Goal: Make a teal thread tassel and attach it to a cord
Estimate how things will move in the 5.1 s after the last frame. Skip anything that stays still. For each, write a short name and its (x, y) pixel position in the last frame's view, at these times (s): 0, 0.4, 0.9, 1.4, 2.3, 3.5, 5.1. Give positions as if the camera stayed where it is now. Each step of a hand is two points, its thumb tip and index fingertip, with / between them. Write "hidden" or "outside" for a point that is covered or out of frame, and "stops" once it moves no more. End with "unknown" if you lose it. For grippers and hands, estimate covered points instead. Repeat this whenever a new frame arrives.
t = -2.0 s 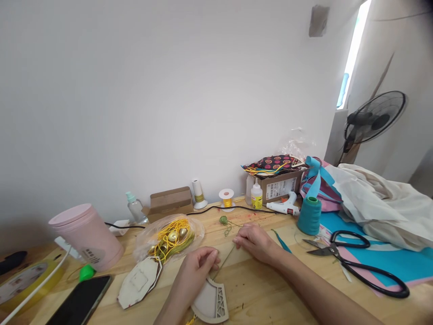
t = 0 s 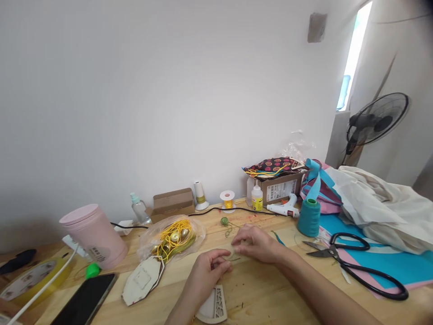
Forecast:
green cord with bead: (234, 244) (236, 240) (235, 236) (235, 236) (245, 235) (239, 236) (242, 235)
large black scissors: (349, 258) (349, 258) (349, 258) (349, 258) (345, 258) hidden (305, 298)
left hand: (231, 261)/(231, 254) (233, 259)/(230, 250) (238, 252)/(233, 268) (238, 246)/(239, 256) (235, 247)/(237, 251) (230, 247)/(234, 251) (231, 248)/(233, 254)
right hand: (235, 251)/(231, 246) (238, 253)/(236, 254) (241, 250)/(238, 249) (238, 244)/(235, 248) (353, 264)/(341, 250) unknown

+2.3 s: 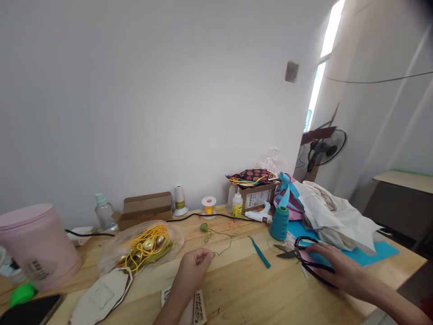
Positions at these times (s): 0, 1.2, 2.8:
large black scissors: (306, 257) hidden (277, 293)

